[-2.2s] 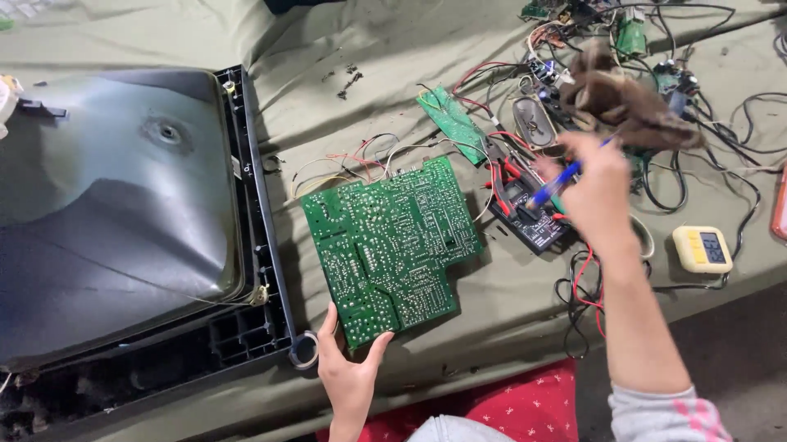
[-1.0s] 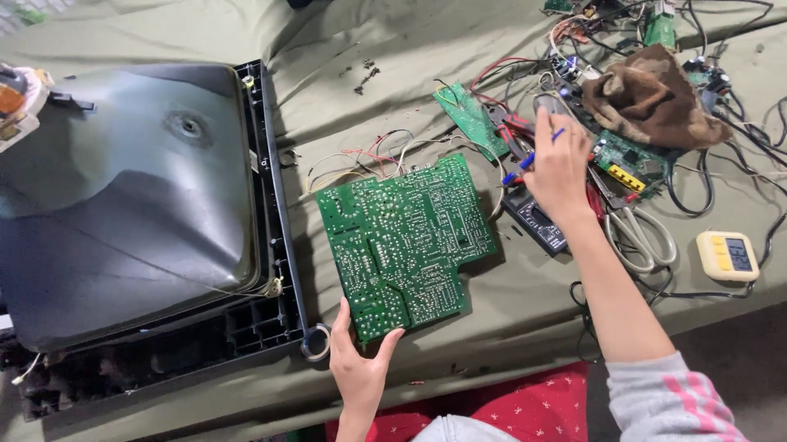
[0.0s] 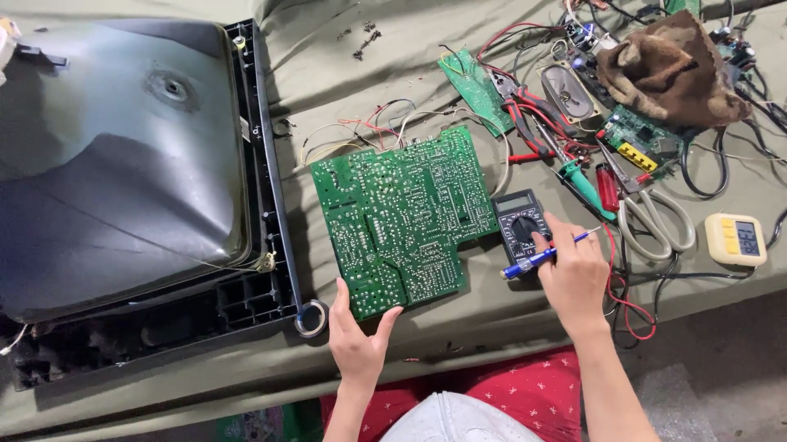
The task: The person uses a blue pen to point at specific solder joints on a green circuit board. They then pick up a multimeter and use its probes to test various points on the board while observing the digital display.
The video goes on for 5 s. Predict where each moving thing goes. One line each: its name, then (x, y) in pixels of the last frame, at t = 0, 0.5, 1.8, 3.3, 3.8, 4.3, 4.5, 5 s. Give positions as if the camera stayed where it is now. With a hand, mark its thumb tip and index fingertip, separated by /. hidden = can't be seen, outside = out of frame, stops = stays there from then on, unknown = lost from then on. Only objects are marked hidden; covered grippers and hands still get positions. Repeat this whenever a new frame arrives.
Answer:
blue pen: (542, 257) (551, 242) (538, 242) (517, 163) stops
left hand: (397, 309)/(340, 284) (432, 309)/(419, 292) (533, 272)/(532, 267) (535, 269)/(535, 261) (540, 277)/(541, 266) (552, 281)/(563, 269) (576, 278)/(569, 256) (578, 274)/(580, 261)
right hand: (536, 236)/(548, 216) (532, 240)/(519, 219) (531, 231)/(530, 229) (641, 217)/(639, 198) (621, 280)/(629, 273) (630, 283)/(628, 268) (599, 306)/(586, 286) (591, 239)/(598, 205)

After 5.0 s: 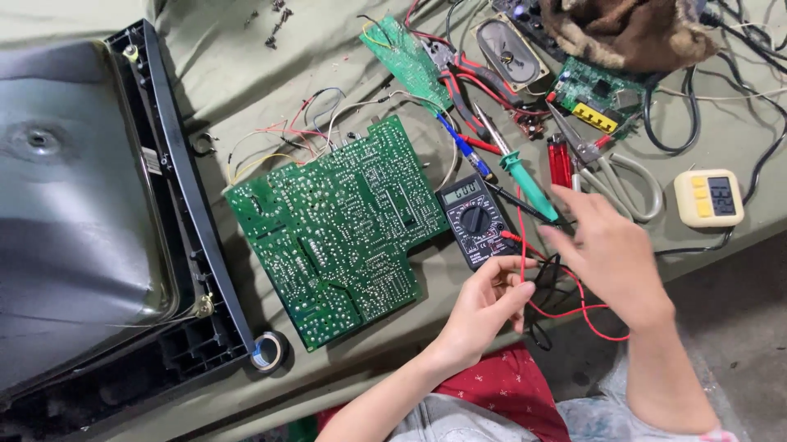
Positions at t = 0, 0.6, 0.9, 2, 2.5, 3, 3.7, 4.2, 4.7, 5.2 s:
red test probe: (481, 144) (515, 216) (361, 405) (315, 395) (300, 396) (336, 407) (353, 416) (363, 407) (346, 390) (347, 377)
black test probe: (516, 201) (566, 185) (571, 182) (664, 254) (671, 263) (584, 299) (411, 354) (469, 342) (399, 325) (360, 314)
green-handled soldering iron: (516, 171) (548, 146) (551, 148) (553, 167) stops
left hand: (529, 285)/(533, 264) (501, 399)/(493, 396) outside (380, 413)/(372, 382) (334, 405)/(329, 375) outside outside outside (272, 440)/(329, 402) (332, 380)/(336, 364)
right hand: (547, 234)/(550, 193) (597, 183)/(593, 158) (609, 184)/(594, 156) (657, 249)/(677, 223) (683, 252)/(684, 270) (614, 255)/(602, 256) (455, 316)/(421, 313) (459, 315)/(453, 299) (402, 282)/(406, 307) (373, 287)/(394, 289)

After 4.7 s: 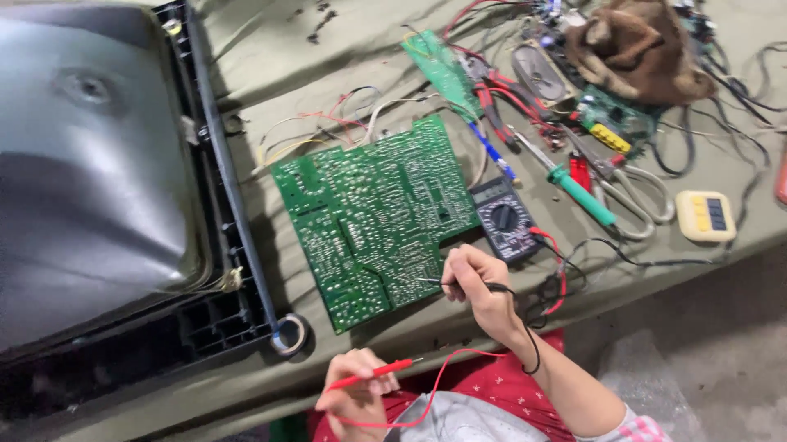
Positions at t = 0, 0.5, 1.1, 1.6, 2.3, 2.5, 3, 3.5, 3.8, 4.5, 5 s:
red test probe: (375, 372) (371, 354) (365, 292) (362, 286) stops
black test probe: (473, 285) (448, 278) (431, 269) (429, 279) (418, 280) (418, 281) (410, 283) stops
left hand: (319, 407)/(370, 376) (382, 349)/(387, 333) (379, 282)/(369, 281) (373, 281)/(366, 279) stops
right hand: (453, 259)/(452, 285) (418, 265)/(440, 268) (408, 256)/(426, 261) (406, 266)/(424, 275) (396, 270)/(410, 276) (394, 272)/(410, 278) (391, 273)/(416, 281) (391, 273)/(419, 282) (391, 273)/(419, 283) (394, 277)/(411, 281) (393, 275)/(412, 281)

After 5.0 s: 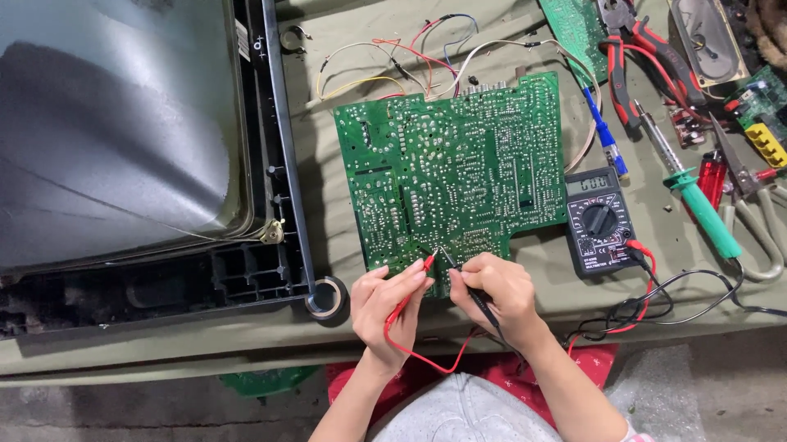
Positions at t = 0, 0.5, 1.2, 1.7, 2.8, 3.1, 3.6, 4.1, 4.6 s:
red test probe: (414, 282) (412, 281) (414, 273) (415, 273) (418, 272) (420, 267) (421, 261) (414, 277) (417, 280)
black test probe: (470, 287) (469, 289) (470, 292) (470, 295) (470, 292) (472, 286) (473, 282) (502, 278) (496, 275)
left hand: (426, 278)/(421, 276) (424, 276)/(419, 274) (425, 262)/(420, 260) (431, 262)/(424, 261) (427, 262)/(424, 262) (428, 260)/(425, 258) (427, 256)/(424, 256) (425, 274)/(420, 269) (428, 269)/(425, 268)
right hand: (452, 275)/(474, 289) (450, 273)/(480, 293) (450, 274)/(480, 292) (452, 271)/(469, 294) (451, 274)/(479, 291) (454, 270)/(484, 290) (453, 265)/(486, 285) (476, 262)/(496, 259) (480, 263)/(495, 262)

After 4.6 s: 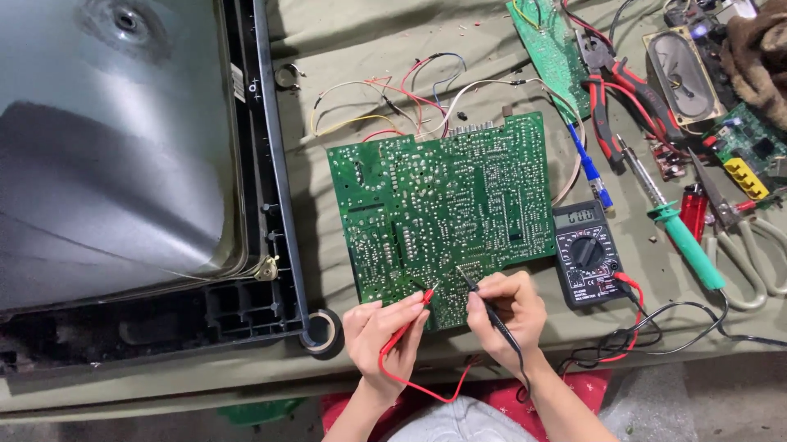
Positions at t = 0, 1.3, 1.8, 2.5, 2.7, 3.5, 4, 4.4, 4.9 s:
red test probe: (409, 319) (420, 313) (420, 311) (414, 320) (413, 320) (410, 319) (448, 307) stops
black test probe: (488, 311) (480, 322) (481, 320) (479, 329) (478, 328) (495, 321) stops
left hand: (420, 308)/(418, 308) (430, 303)/(428, 300) (430, 302)/(429, 301) (426, 315)/(424, 309) (424, 313)/(421, 307) (422, 310)/(420, 307) (447, 322)/(458, 309) (452, 307)/(463, 299) (452, 300)/(463, 294)
right hand: (472, 298)/(486, 298) (462, 302)/(477, 308) (461, 302)/(476, 310) (459, 309)/(475, 318) (458, 310)/(476, 318) (475, 297)/(492, 307) (476, 292)/(495, 306) stops

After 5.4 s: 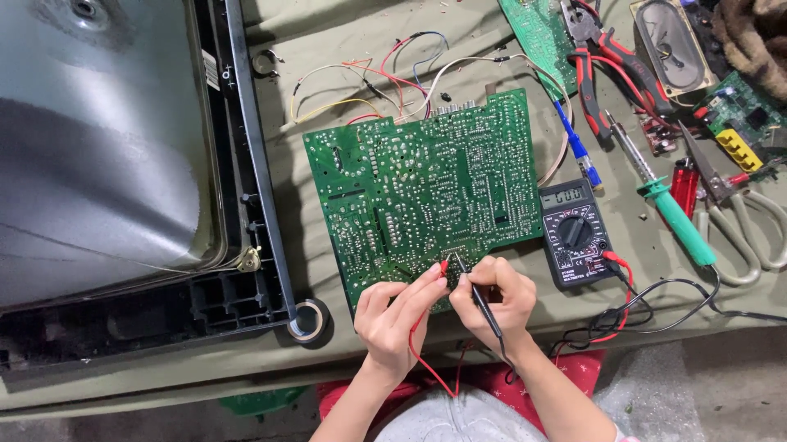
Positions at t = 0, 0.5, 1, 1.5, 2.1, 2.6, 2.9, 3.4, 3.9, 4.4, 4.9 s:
red test probe: (433, 286) (433, 287) (433, 288) (417, 319) (421, 309) (422, 308) (422, 306) (430, 309) (433, 308) (442, 306) (441, 305)
black test probe: (482, 302) (483, 303) (486, 300) (516, 286) (492, 310) (489, 309) (487, 309) (484, 310) (487, 314) (500, 313) (494, 310)
left hand: (427, 288)/(440, 279) (425, 289)/(440, 277) (437, 287)/(438, 279) (432, 317)/(424, 304) (435, 308)/(426, 299) (434, 305)/(429, 295) (434, 303)/(429, 294) (442, 308)/(437, 300) (444, 308)/(438, 300) (452, 307)/(449, 298) (451, 303)/(449, 298)
right hand: (463, 274)/(482, 290) (463, 276)/(484, 291) (466, 274)/(486, 289) (498, 280)/(496, 277) (467, 291)/(479, 299) (465, 291)/(475, 298) (463, 292)/(473, 297) (460, 292)/(473, 298) (462, 293)/(476, 301) (474, 292)/(490, 300) (471, 290)/(485, 301)

